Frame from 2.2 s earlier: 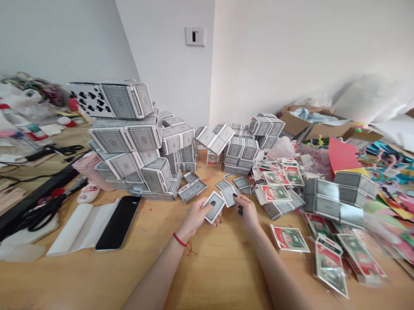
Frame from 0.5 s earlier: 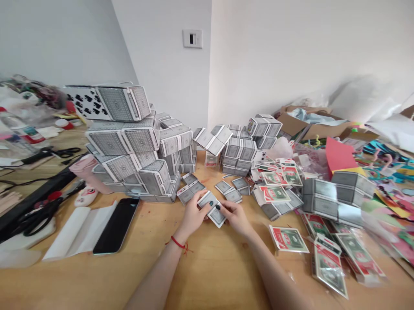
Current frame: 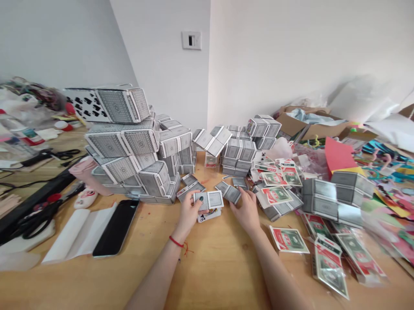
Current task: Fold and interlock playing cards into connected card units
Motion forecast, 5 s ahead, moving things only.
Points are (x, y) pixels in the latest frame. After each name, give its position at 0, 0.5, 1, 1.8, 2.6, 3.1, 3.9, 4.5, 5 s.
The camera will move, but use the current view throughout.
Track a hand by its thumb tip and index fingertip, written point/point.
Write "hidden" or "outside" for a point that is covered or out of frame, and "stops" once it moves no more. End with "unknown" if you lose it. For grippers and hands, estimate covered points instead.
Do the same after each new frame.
gray-backed playing card: (208, 201) (204, 197) (204, 196) (206, 202) (208, 205) (206, 208) stops
folded gray card unit: (232, 195) (228, 197) (224, 199) (223, 204) (226, 207) (225, 211) (226, 211) stops
left hand: (203, 200)/(200, 192) (195, 197)/(194, 191) (194, 196)/(193, 190) (198, 199)/(198, 193) (199, 201)/(199, 196) (203, 203)/(199, 198) (206, 203)/(201, 199) stops

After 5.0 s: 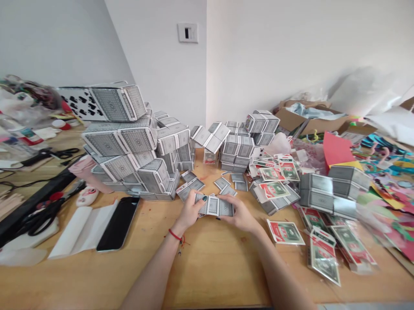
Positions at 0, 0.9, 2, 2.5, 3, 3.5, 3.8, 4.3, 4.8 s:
gray-backed playing card: (208, 205) (209, 208) (206, 203) (190, 191) (196, 200) (190, 199) (191, 200) (194, 202) (197, 202)
folded gray card unit: (226, 208) (221, 211) (220, 209) (203, 183) (201, 186) (196, 184) (197, 186) (200, 187) (202, 187)
gray-backed face card: hidden hidden hidden (207, 205) (213, 201) (216, 194) (218, 193) stops
left hand: (205, 200)/(201, 198) (208, 201)/(208, 200) (212, 207)/(207, 196) (197, 193)/(187, 186) (196, 194)/(191, 187) (191, 192)/(191, 188) (192, 192)/(192, 189) (194, 193)/(193, 190) (195, 193)/(194, 190)
right hand: (220, 218)/(216, 198) (215, 220)/(213, 200) (213, 217)/(213, 198) (214, 206)/(217, 200) (221, 201)/(222, 208) (226, 196)/(222, 200) (231, 194)/(225, 196) (231, 194)/(232, 186) (227, 196)/(232, 195)

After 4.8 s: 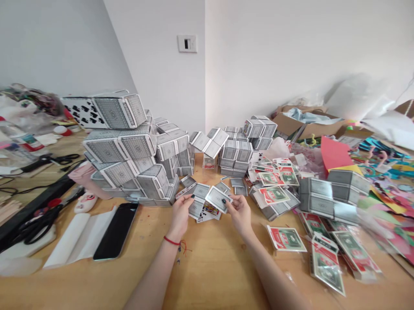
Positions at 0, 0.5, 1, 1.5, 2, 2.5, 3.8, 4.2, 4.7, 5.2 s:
gray-backed playing card: (196, 208) (196, 207) (196, 207) (201, 212) (206, 216) (205, 209) (198, 226) stops
gray-backed face card: (219, 200) (220, 198) (219, 200) (213, 201) (215, 203) (218, 199) (203, 205) (201, 206) stops
gray-backed face card: (212, 210) (212, 210) (212, 210) (212, 210) (212, 210) (212, 210) (220, 218) (219, 208) (214, 225) (210, 227)
left hand: (194, 198)/(194, 195) (194, 199)/(193, 195) (194, 198)/(193, 195) (199, 201)/(200, 192) (203, 204)/(204, 195) (152, 214)/(150, 201) (201, 205)/(196, 198) (203, 208)/(196, 197) stops
right hand: (227, 201)/(231, 200) (229, 200)/(233, 199) (228, 201)/(232, 200) (225, 202)/(229, 203) (225, 202)/(229, 203) (229, 199)/(232, 199) (216, 216)/(218, 201) (221, 212)/(222, 196) (220, 208)/(220, 207) (227, 204)/(232, 191)

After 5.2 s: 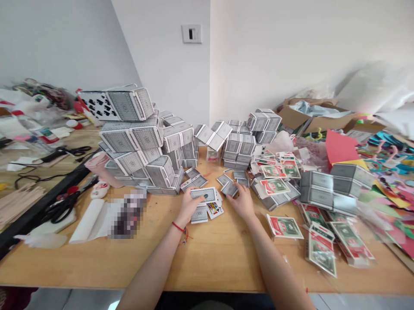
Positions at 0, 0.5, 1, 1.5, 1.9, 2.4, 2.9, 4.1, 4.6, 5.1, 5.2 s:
gray-backed face card: (203, 195) (200, 191) (203, 197) (205, 199) (206, 201) (207, 202) (207, 203) (196, 194) (195, 192) (201, 198) (203, 200)
folded gray card unit: (230, 189) (221, 195) (221, 198) (221, 201) (223, 203) (224, 204) (221, 206) (209, 189) (208, 185) (216, 197) (218, 199)
left hand: (205, 197)/(199, 190) (201, 194)/(195, 188) (205, 198)/(200, 190) (206, 201)/(201, 192) (207, 202)/(203, 194) (208, 203)/(204, 195) (211, 205)/(206, 196) (199, 190)/(195, 186) (188, 186)/(192, 183) (203, 197)/(201, 188) (205, 200)/(205, 191)
right hand: (228, 194)/(234, 183) (222, 203)/(221, 188) (220, 207)/(218, 190) (217, 210)/(216, 193) (219, 212)/(216, 195) (219, 214)/(216, 196) (216, 215)/(213, 197) (220, 198)/(221, 190) (219, 205)/(222, 200) unknown

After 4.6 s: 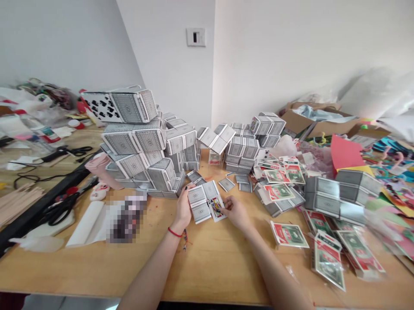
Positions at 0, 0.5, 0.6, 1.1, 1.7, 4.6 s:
gray-backed playing card: (201, 213) (202, 221) (202, 223) (198, 221) (204, 224) hidden
gray-backed face card: (197, 195) (203, 202) (205, 205) (204, 203) (206, 205) hidden
folded gray card unit: (210, 189) (219, 201) (221, 204) (221, 207) (222, 207) (222, 198)
left hand: (190, 189)/(194, 186) (205, 201)/(204, 191) (207, 204)/(207, 194) (205, 203)/(206, 195) (209, 205)/(208, 196) unknown

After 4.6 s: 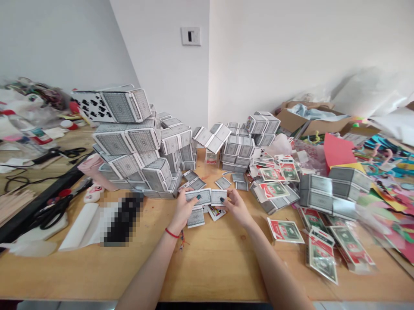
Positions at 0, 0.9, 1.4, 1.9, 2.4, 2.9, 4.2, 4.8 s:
gray-backed playing card: hidden (198, 222) (201, 225) (204, 227) (204, 222) (204, 227) (202, 215) (200, 214)
gray-backed face card: hidden (205, 204) (206, 205) (207, 206) (207, 201) (204, 206) (193, 200) (191, 199)
folded gray card unit: (219, 197) (222, 204) (221, 205) (220, 206) (222, 202) (218, 207) (204, 190) (201, 189)
gray-backed face card: (217, 212) (217, 212) hidden hidden hidden hidden (217, 203) (222, 191)
right hand: (223, 199)/(225, 194) (220, 204)/(220, 198) (217, 206)/(219, 201) (216, 204)/(219, 201) (217, 201)/(218, 202) (220, 200)/(221, 208) (218, 208)/(221, 205) (232, 192)/(228, 188)

